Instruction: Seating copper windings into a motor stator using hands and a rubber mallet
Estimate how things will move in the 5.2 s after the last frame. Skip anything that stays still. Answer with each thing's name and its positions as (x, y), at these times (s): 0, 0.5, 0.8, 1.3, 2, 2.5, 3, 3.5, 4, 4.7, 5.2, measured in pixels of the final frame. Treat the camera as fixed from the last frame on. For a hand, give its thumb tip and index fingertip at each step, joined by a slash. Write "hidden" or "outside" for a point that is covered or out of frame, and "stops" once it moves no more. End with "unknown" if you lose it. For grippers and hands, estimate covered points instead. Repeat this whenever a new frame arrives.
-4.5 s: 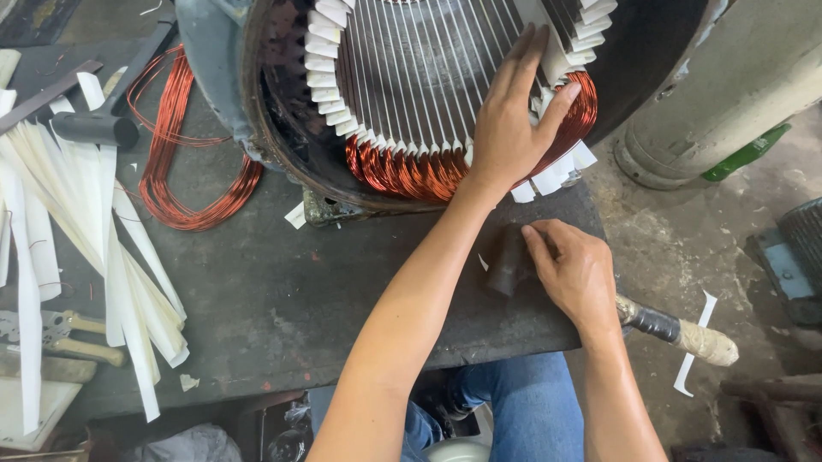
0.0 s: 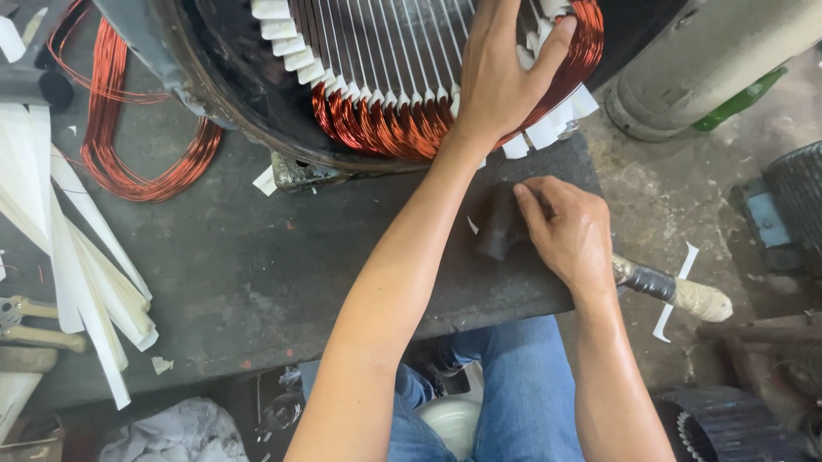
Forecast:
left hand: (569, 20)/outside (571, 22)/outside (567, 25)/outside (577, 32)/outside (608, 84)/outside (593, 82)/outside (602, 80)/outside (598, 125)/outside outside outside outside
right hand: (522, 189)/(526, 198) (523, 190)/(526, 195) (524, 189)/(526, 195) (522, 192)/(524, 195) (563, 156)/(602, 130) (559, 156)/(581, 170) (560, 153)/(583, 169) (562, 153)/(582, 167) (564, 155)/(585, 170) outside/(540, 448) outside

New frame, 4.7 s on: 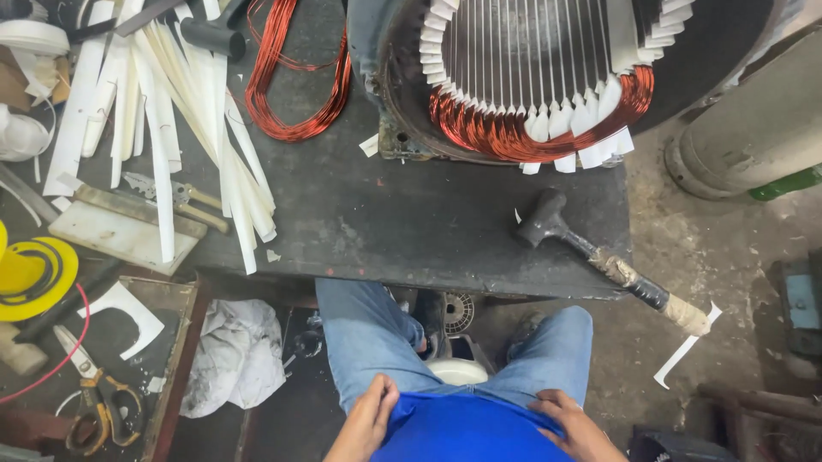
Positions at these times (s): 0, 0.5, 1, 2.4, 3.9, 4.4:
left hand: (395, 390)/(391, 402) (377, 421)/(377, 431) (337, 449)/outside (513, 180)/(529, 138) (517, 175)/(531, 129) (515, 205)/(526, 144)
right hand: (532, 428)/(524, 406) (597, 451)/(592, 457) outside (549, 161)/(542, 142) (530, 153)/(539, 141) (592, 260)/(604, 230)

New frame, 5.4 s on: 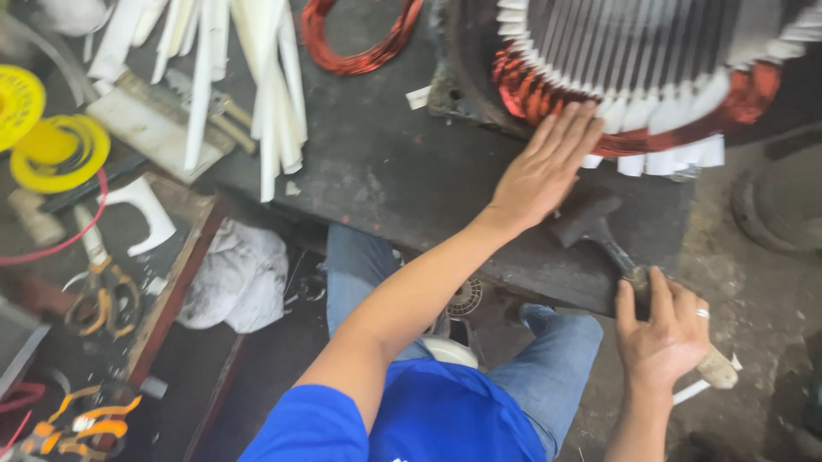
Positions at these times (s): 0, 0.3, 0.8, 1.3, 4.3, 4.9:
black rubber mallet with tape-wrapped handle: (640, 280) (643, 279) (645, 279) (643, 279) (499, 179) (624, 195)
left hand: (567, 164)/(600, 120) (570, 176)/(601, 123) (571, 175)/(604, 122) (571, 176)/(604, 122) (637, 194)/(688, 148) (655, 194)/(684, 151)
right hand: (631, 278)/(653, 270) (628, 280)/(657, 268) (631, 280)/(658, 271) (630, 282)/(659, 272) (541, 148)/(541, 144) (616, 194)/(642, 152)

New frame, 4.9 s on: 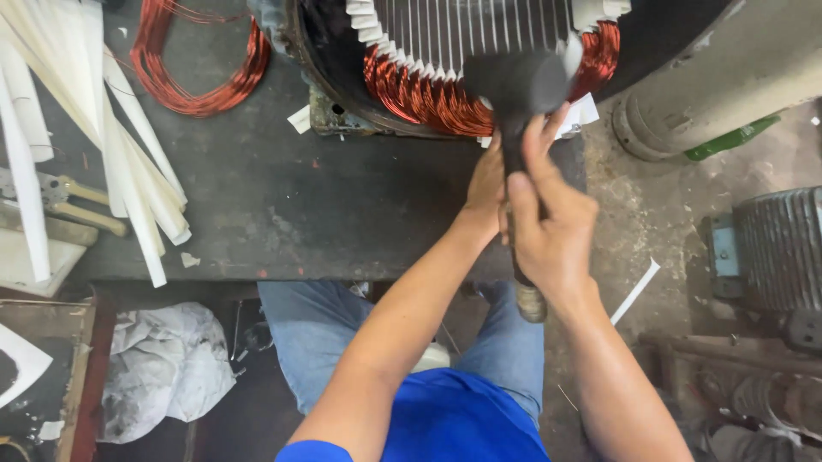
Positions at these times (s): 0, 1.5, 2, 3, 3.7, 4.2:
black rubber mallet with tape-wrapped handle: (519, 180) (594, 184) (622, 249) (565, 225) (555, 210) (557, 209)
left hand: (547, 160)/(560, 115) (510, 172)/(520, 141) (489, 151)/(528, 107) (624, 15)/outside (621, 40)/(604, 4) unknown
right hand: (512, 180)/(523, 134) (561, 181)/(556, 136) (582, 248)/(588, 200) (532, 194)/(537, 198) (533, 179)/(548, 196) (532, 180)/(550, 199)

